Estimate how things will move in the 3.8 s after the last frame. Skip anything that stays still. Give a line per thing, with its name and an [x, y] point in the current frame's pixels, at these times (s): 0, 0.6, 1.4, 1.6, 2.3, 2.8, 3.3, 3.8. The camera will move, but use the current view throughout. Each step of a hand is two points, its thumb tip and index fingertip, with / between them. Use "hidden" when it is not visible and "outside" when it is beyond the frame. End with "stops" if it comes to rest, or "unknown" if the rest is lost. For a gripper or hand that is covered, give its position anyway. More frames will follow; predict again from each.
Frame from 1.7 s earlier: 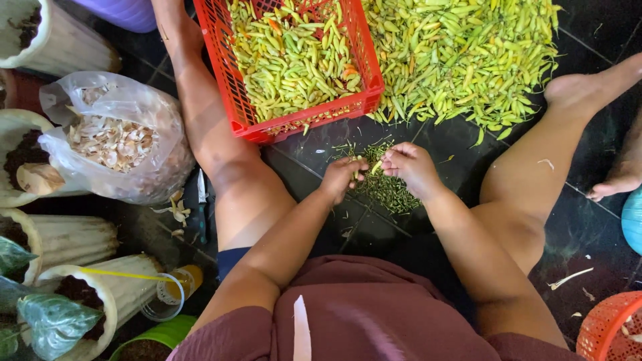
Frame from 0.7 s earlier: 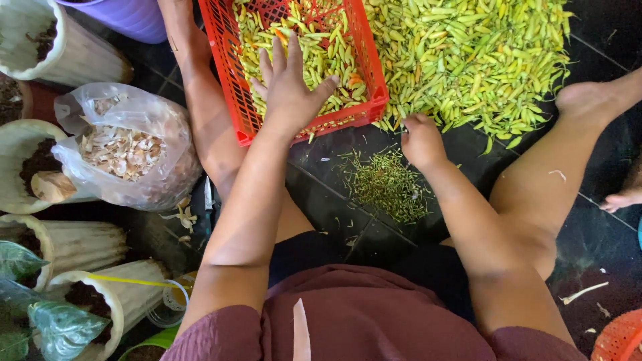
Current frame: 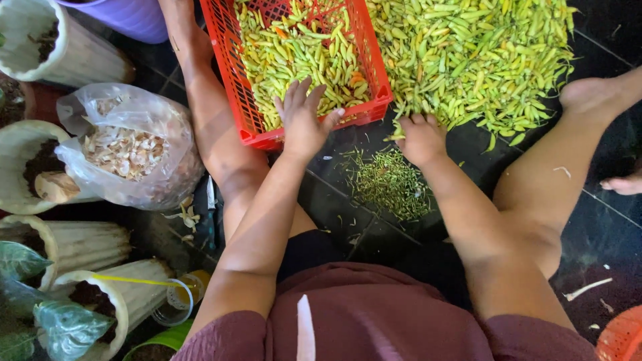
handful of green chili peppers: hidden hidden hidden hidden [379, 190] [372, 193] [371, 175] [368, 177]
left hand: [344, 114]/[324, 88] [385, 170]/[384, 170] [380, 186]/[380, 180] [371, 183]/[375, 171] [388, 198]/[387, 194] [378, 196]/[384, 188] [384, 175]/[383, 170] [384, 181]/[380, 175]
right hand: [398, 140]/[402, 122] [388, 177]/[387, 167] [400, 170]/[402, 166] [429, 147]/[435, 134] [389, 180]/[389, 184] [422, 154]/[429, 149] [398, 183]/[394, 183] [385, 183]/[391, 187]

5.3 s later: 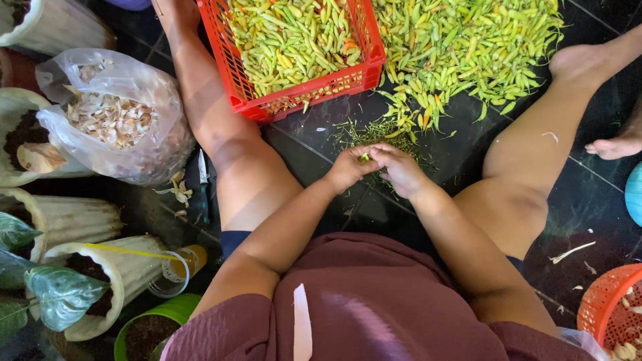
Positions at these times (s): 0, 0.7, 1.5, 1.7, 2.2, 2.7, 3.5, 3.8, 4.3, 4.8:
handful of green chili peppers: [363, 157] [355, 152] [349, 155] [345, 162] [351, 153] [352, 161] [360, 160] [356, 165] [356, 159] [348, 151]
left hand: [382, 164]/[376, 157] [361, 157]/[364, 154] [360, 158]/[360, 149] [351, 153]/[352, 145] [363, 152]/[361, 151] [353, 146]/[355, 146] [376, 163]/[371, 160] [370, 157]/[367, 155] [371, 155]/[366, 153] [361, 151]/[358, 149]
right hand: [372, 152]/[365, 148] [386, 155]/[378, 150] [368, 169]/[365, 167] [382, 149]/[385, 143] [363, 161]/[362, 152] [360, 177]/[355, 180] [376, 165]/[381, 172] [412, 136]/[415, 140] [379, 154]/[378, 152] [364, 175]/[367, 178]

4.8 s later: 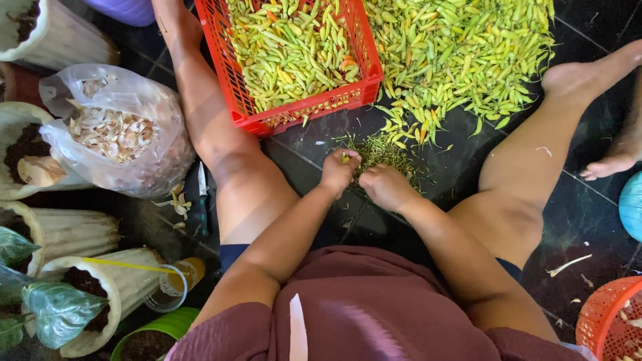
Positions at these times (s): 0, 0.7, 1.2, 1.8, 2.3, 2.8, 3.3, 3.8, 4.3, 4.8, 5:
handful of green chili peppers: [346, 159] [351, 165] [344, 161] [347, 164] [350, 167] [354, 171] [357, 175] [350, 171] [350, 165] [335, 156] [342, 162]
left hand: [359, 159]/[355, 157] [366, 165]/[362, 163] [357, 160]/[354, 159] [361, 165]/[356, 163] [365, 170]/[360, 167] [370, 178]/[363, 169] [367, 180]/[366, 176] [365, 165]/[361, 162] [361, 151]/[361, 152] [335, 137]/[335, 132] [341, 140]/[344, 142]
right hand: [362, 183]/[365, 186] [369, 175]/[370, 172] [384, 143]/[384, 133] [388, 141]/[391, 141] [392, 153]/[395, 151] [398, 152]/[397, 149] [378, 165]/[377, 165] [397, 147]/[401, 144] [371, 158]/[369, 160] [406, 137]/[411, 137] [399, 136]/[402, 133]

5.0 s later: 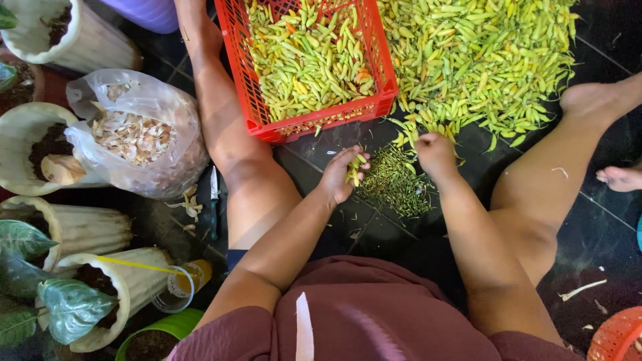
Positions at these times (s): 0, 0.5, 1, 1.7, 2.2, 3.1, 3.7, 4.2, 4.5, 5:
handful of green chili peppers: [355, 168] [314, 80] hidden hidden hidden hidden hidden hidden hidden hidden
handful of green chili peppers: hidden hidden hidden [375, 174] [370, 171] [367, 181] [375, 180] [364, 169] [370, 170] [370, 170]
left hand: [356, 146]/[358, 149] [293, 56]/[311, 48] [382, 163]/[373, 150] [379, 168]/[374, 168] [367, 162]/[369, 162] [375, 170]/[376, 169] [388, 183]/[386, 178] [379, 169]/[374, 164] [376, 163]/[373, 167] [367, 159]/[372, 163]
right hand: [414, 144]/[418, 141] [429, 151]/[426, 144] [402, 168]/[402, 162] [386, 181]/[390, 175] [384, 173]/[383, 169] [408, 166]/[412, 164] [393, 162]/[392, 164] [405, 153]/[409, 155] [383, 176]/[383, 180] [373, 172]/[374, 164]

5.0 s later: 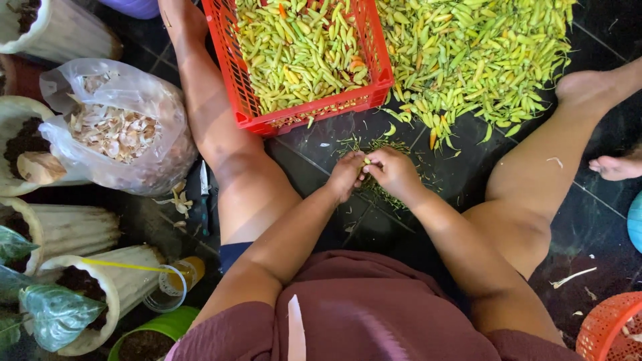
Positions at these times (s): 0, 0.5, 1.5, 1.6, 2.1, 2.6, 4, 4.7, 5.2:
handful of green chili peppers: [364, 163] [360, 164] [350, 160] [354, 157] [363, 160] [366, 169] [354, 153] [363, 163] [353, 121]
left hand: [361, 152]/[365, 156] [359, 152]/[365, 161] [363, 156]/[362, 155] [370, 158]/[365, 152] [375, 166]/[372, 163] [373, 177]/[372, 172] [362, 156]/[362, 153] [372, 168]/[372, 164] [361, 126]/[365, 119]
right hand: [368, 165]/[368, 157] [368, 165]/[366, 161] [382, 128]/[385, 125] [377, 140]/[377, 135] [386, 146]/[384, 151] [384, 166]/[383, 164] [390, 140]/[393, 145] [378, 155]/[375, 151] [388, 129]/[393, 124]

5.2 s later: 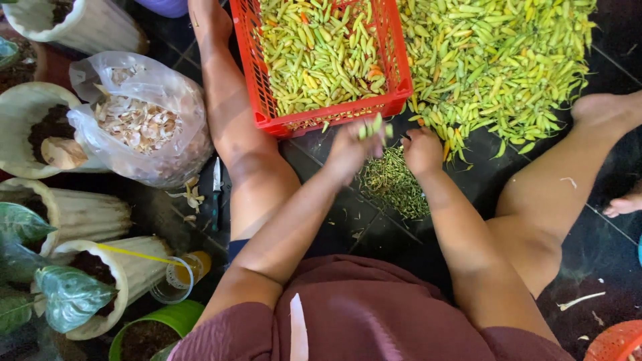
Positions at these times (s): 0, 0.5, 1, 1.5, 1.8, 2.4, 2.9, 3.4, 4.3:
yellow-green chili pepper: hidden hidden hidden hidden [392, 176] [389, 191] [386, 191] [382, 190] hidden
left hand: [380, 134]/[385, 127] [402, 139]/[393, 123] [395, 187]/[395, 182] [390, 176]/[391, 175] [394, 175]/[392, 174] [397, 181]/[396, 178] [394, 192]/[392, 188] [395, 178]/[393, 177] [397, 175]/[394, 174]
right hand: [404, 139]/[409, 134] [401, 159]/[403, 155] [422, 169]/[420, 159] [445, 157]/[446, 155] [402, 185]/[397, 186] [410, 173]/[406, 171] [400, 186]/[405, 188] [439, 167]/[445, 168] [399, 189]/[396, 185]

